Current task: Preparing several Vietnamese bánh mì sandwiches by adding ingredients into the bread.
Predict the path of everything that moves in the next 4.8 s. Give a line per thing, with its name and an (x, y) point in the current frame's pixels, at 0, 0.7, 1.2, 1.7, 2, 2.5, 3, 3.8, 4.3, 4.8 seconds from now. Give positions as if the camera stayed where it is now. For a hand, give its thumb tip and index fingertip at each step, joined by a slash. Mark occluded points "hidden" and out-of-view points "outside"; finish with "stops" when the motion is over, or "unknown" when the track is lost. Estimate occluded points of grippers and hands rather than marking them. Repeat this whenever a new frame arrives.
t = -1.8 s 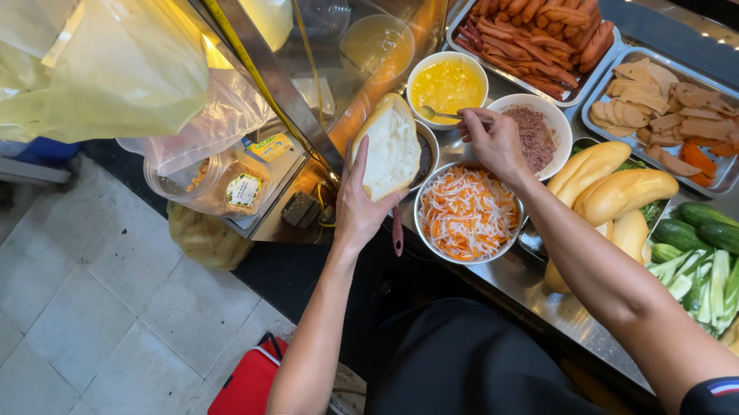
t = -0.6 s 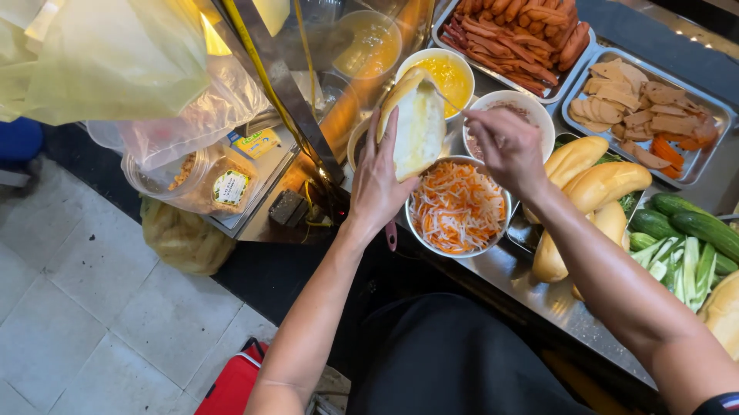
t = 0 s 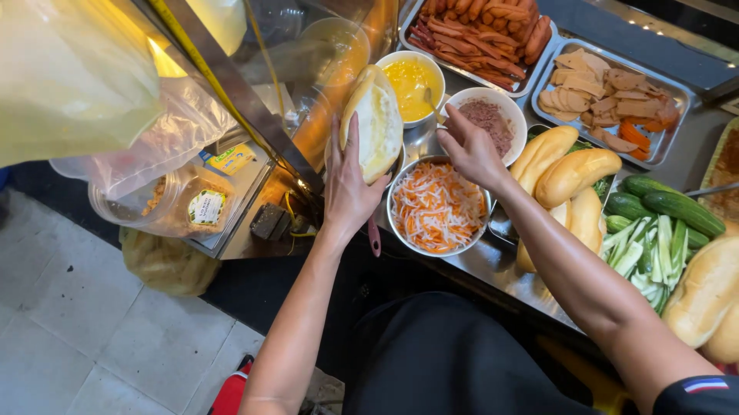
split baguette roll: (375, 123) (421, 120) (420, 124) (427, 128) (449, 114) (453, 131) (426, 129) (708, 269) outside outside
metal butter spoon: (435, 108) hidden hidden hidden hidden hidden hidden (411, 108) stops
metal pâté spoon: hidden (521, 147) (515, 152) (521, 132) (484, 132) (528, 105) (507, 143) hidden hidden (570, 190)
left hand: (387, 176)/(348, 109) (426, 171)/(393, 105) (431, 172)/(393, 107) (438, 178)/(402, 109) (459, 170)/(419, 90) (441, 198)/(431, 116) (431, 192)/(398, 108) (656, 324)/(702, 231) outside (714, 356)/(736, 270)
right hand: (450, 129)/(454, 107) (517, 152)/(516, 145) (521, 155)/(515, 154) (552, 139)/(535, 136) (505, 171)/(502, 155) (555, 100)/(538, 103) (522, 147)/(517, 142) outside outside outside

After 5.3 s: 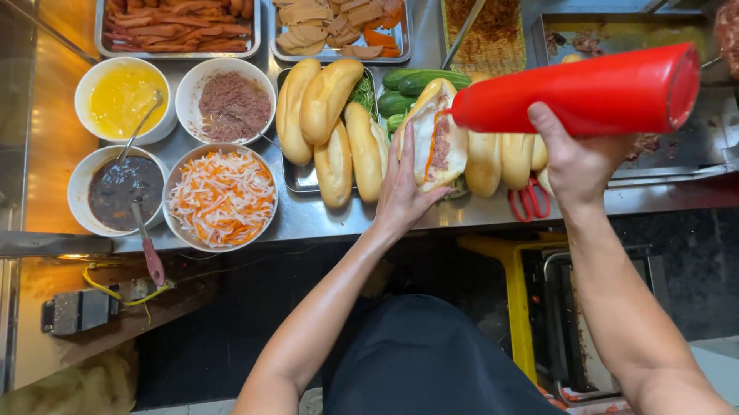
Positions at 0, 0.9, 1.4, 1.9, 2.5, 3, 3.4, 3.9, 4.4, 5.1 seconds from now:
split baguette roll: (435, 136) outside hidden hidden hidden hidden hidden hidden hidden hidden
split baguette roll: (329, 99) (329, 99) (329, 99) (329, 99) (326, 90) (358, 94) (405, 111) (404, 122) (352, 137) (98, 223)
red squeeze bottle: (574, 96) (554, 97) (608, 124) (679, 146) (677, 167) (651, 187) (651, 187) (651, 187) (651, 187) hidden
left hand: (451, 192)/(405, 120) (401, 48)/outside outside unknown
right hand: (533, 117)/(565, 98) (591, 90)/(556, 85) (647, 122)/(610, 110) (729, 162)/(674, 141) (661, 179)/(647, 159) (578, 118)/(569, 104) (411, 129)/(445, 67) (405, 140)/(426, 75) (367, 144)/(359, 120) (139, 233)/(89, 154)

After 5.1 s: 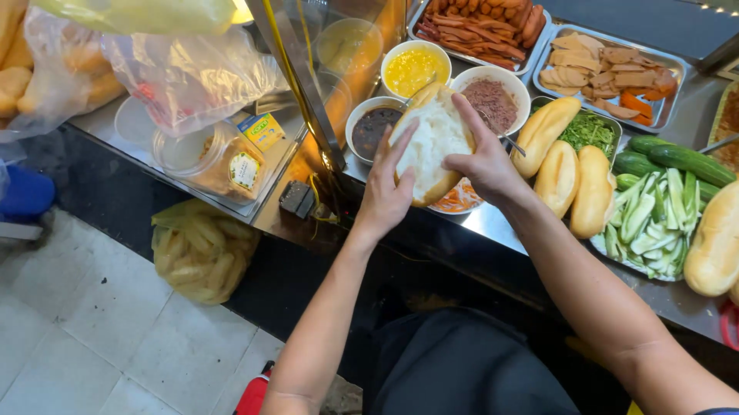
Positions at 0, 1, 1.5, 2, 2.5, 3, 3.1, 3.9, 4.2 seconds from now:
split baguette roll: (431, 144) (370, 115) (373, 114) (386, 109) (400, 96) (381, 92) (383, 93) (421, 98) (418, 101)
metal butter spoon: hidden (446, 60) (435, 80) (433, 75) (437, 80) (444, 71) (445, 69) hidden hidden
metal pâté spoon: (508, 139) (508, 139) (508, 139) (508, 139) (508, 139) (508, 139) (508, 136) (508, 107) (502, 120)
left hand: (413, 176)/(413, 126) (392, 144)/(347, 97) (397, 139)/(351, 95) (407, 136)/(362, 84) (412, 142)/(383, 71) (393, 142)/(363, 73) (397, 141)/(365, 72) (436, 135)/(400, 71) (435, 136)/(398, 75)
right hand: (448, 166)/(452, 97) (442, 56)/(443, 53) (446, 72)/(439, 75) (463, 66)/(450, 67) (464, 81)/(452, 80) (457, 137)/(445, 128) (468, 91)/(458, 84) (511, 103)/(512, 98) (507, 115)/(504, 114)

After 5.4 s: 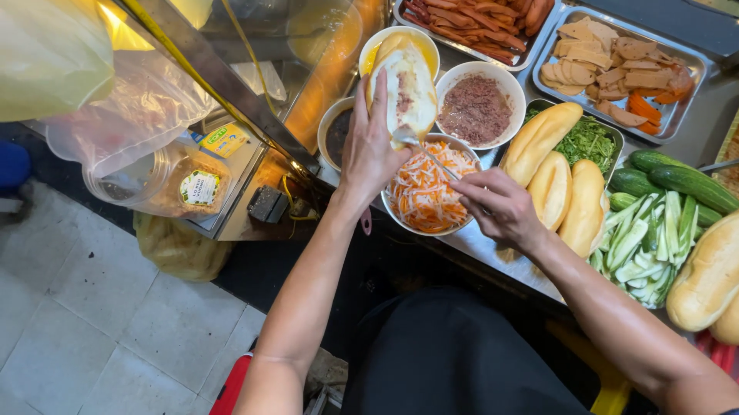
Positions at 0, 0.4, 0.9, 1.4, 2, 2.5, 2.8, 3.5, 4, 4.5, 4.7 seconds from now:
split baguette roll: (404, 95) (427, 112) (430, 111) (428, 101) (435, 116) (679, 209) outside outside outside outside outside
metal pâté spoon: (436, 160) (493, 88) (468, 119) (488, 134) (500, 134) (557, 164) (600, 187) stops
left hand: (415, 152)/(378, 69) (423, 179)/(405, 94) (435, 171)/(398, 81) (427, 172)/(405, 86) (426, 187)/(405, 91) (621, 275)/(667, 169) outside outside (726, 345)/outside (723, 351)/outside outside
right hand: (466, 184)/(460, 170) (522, 83)/(507, 84) (481, 157)/(475, 140) (518, 134)/(503, 131) (507, 133)/(508, 123) outside outside outside outside outside outside

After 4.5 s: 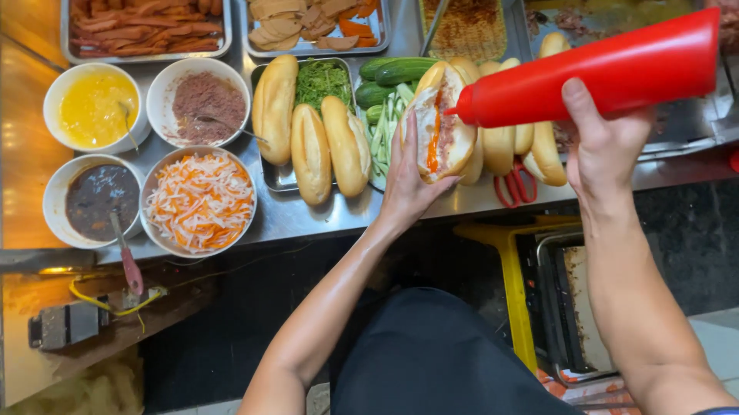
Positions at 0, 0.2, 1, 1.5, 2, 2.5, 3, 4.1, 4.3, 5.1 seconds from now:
split baguette roll: (441, 122) (458, 117) outside hidden hidden hidden hidden hidden hidden hidden
split baguette roll: (345, 145) (345, 145) (345, 145) (345, 145) (345, 145) (351, 149) (400, 129) (404, 127) (376, 136) outside
red squeeze bottle: (587, 76) (616, 95) (650, 160) (653, 174) (653, 174) (653, 174) (653, 174) (653, 174) (653, 174) hidden
left hand: (458, 180)/(408, 108) (470, 180)/(420, 102) (430, 113)/outside unknown
right hand: (573, 87)/(599, 69) (651, 86)/(617, 77) (639, 164)/(617, 148) (598, 129)/(579, 126) (417, 128)/(410, 123) (352, 169)/(365, 150) (404, 128)/(415, 78) (406, 128)/(397, 108) (378, 156)/(368, 89) (85, 222)/(67, 120)

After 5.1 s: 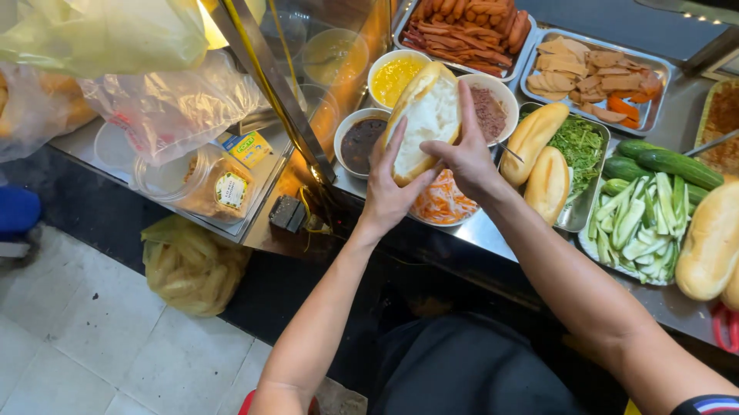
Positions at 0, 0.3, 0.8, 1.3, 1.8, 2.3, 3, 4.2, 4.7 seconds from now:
split baguette roll: (424, 123) (365, 116) (370, 110) (368, 111) (387, 98) (396, 81) (385, 83) (418, 87) (421, 90)
metal butter spoon: hidden (412, 102) (438, 73) (424, 91) (419, 80) (437, 52) (426, 66) hidden hidden
metal pâté spoon: (506, 149) (506, 149) (506, 149) (506, 149) (506, 149) (506, 149) hidden (493, 104) (500, 121)
left hand: (433, 176)/(406, 122) (382, 163)/(347, 112) (390, 151)/(344, 106) (388, 151)/(339, 107) (403, 149)/(359, 91) (405, 146)/(371, 82) (403, 139)/(357, 80) (429, 140)/(389, 79) (430, 142)/(393, 80)
right hand: (429, 150)/(462, 82) (425, 97)/(437, 71) (443, 71)/(443, 70) (440, 81)/(432, 86) (449, 88)/(437, 87) (457, 63)/(447, 60) (447, 92)/(442, 73) (498, 101)/(495, 96) (509, 117)/(501, 119)

